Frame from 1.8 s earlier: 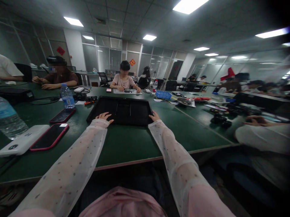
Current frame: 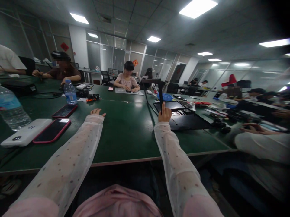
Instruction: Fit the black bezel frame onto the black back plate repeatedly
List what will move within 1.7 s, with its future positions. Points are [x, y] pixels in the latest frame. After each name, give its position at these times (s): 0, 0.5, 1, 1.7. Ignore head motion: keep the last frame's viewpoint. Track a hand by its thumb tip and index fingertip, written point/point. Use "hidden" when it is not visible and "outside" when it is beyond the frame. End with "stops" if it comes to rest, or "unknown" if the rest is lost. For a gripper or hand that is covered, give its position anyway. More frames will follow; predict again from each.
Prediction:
black rectangular bezel frame: [153, 100] [126, 105] [125, 112] [125, 112]
left hand: [104, 113]/[102, 109] [113, 121]/[111, 117] [111, 120]/[107, 119] [111, 120]/[106, 119]
right hand: [162, 110]/[164, 103] [155, 114]/[157, 109] [152, 118]/[152, 115] [153, 115]/[152, 114]

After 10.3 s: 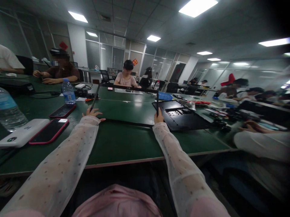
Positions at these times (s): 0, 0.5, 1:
black rectangular bezel frame: [126, 105] [125, 113] [126, 112]
right hand: [155, 112]/[159, 108] [150, 117]/[151, 114] [153, 111]/[155, 111]

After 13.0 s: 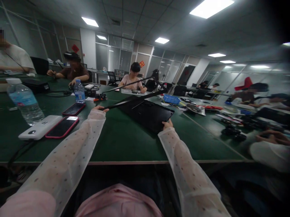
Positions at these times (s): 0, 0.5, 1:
black rectangular bezel frame: [132, 93] [134, 108] [137, 111]
black back plate: [145, 113] [135, 111] [136, 112]
left hand: [108, 109]/[104, 109] [112, 116]/[109, 113] [113, 120]/[112, 117]
right hand: [160, 118]/[164, 111] [164, 111]/[163, 111] [163, 119]/[165, 114]

